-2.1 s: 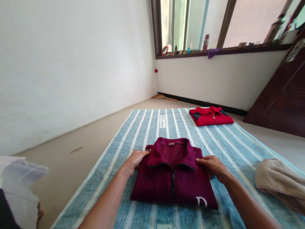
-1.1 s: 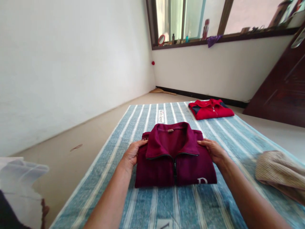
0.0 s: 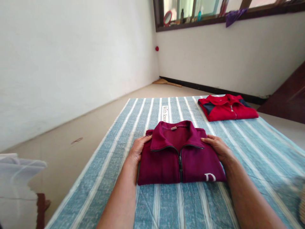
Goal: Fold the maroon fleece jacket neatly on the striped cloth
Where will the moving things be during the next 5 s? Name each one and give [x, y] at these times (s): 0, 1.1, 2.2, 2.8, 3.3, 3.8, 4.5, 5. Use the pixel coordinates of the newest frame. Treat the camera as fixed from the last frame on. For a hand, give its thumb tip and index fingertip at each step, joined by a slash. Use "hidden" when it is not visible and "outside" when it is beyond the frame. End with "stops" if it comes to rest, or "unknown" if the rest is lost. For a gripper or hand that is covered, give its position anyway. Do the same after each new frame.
maroon fleece jacket: [179, 155] [179, 155] [178, 152] [179, 150] [180, 150] [177, 147] [183, 155] [184, 155]
right hand: [201, 140]/[200, 138] [200, 141]/[200, 138] [202, 136]/[205, 135] [164, 178]/[166, 161] [167, 177]/[167, 161] [166, 177]/[167, 162] [166, 181]/[164, 167] [166, 181]/[164, 167]

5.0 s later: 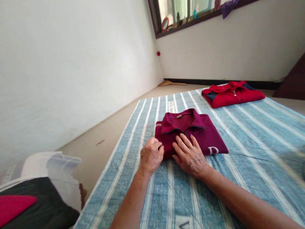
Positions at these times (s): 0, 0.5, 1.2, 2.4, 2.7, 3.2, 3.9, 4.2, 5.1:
left hand: [162, 145]/[164, 148] [162, 145]/[163, 151] [162, 145]/[163, 151] [163, 146]/[165, 148] [162, 146]/[165, 150] [156, 143]/[158, 145] [156, 144]/[158, 143] [157, 142]/[158, 143] [158, 143]/[158, 142]

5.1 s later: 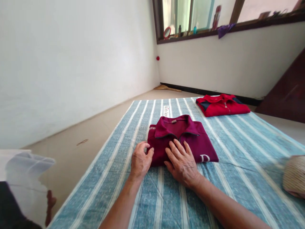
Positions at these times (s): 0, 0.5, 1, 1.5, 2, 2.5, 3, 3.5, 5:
left hand: [151, 148]/[150, 147] [151, 147]/[150, 146] [151, 147]/[150, 146] [151, 147]/[150, 147] [151, 148]/[150, 147] [151, 148]/[151, 147] [151, 147]/[149, 145] [150, 146]/[146, 144] [156, 155]/[154, 147]

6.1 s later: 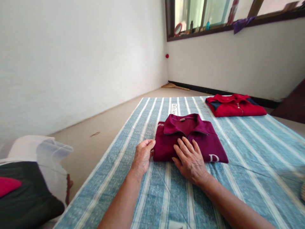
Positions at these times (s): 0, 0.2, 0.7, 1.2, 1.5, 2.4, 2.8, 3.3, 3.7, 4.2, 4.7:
left hand: [157, 141]/[156, 143] [148, 138]/[147, 139] [102, 143]/[102, 142] [135, 138]/[134, 138] [149, 141]/[148, 140] [161, 147]/[161, 144] [160, 146]/[159, 143] [160, 145]/[158, 144] [160, 145]/[158, 142] stops

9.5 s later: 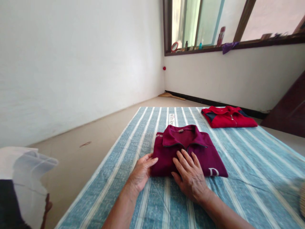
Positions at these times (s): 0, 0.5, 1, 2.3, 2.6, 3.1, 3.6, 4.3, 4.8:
left hand: [160, 159]/[159, 153] [161, 159]/[161, 152] [160, 158]/[161, 152] [159, 157]/[160, 153] [159, 157]/[159, 152] [160, 144]/[161, 145] [162, 141]/[163, 141] [161, 135]/[162, 137] [160, 136]/[158, 137]

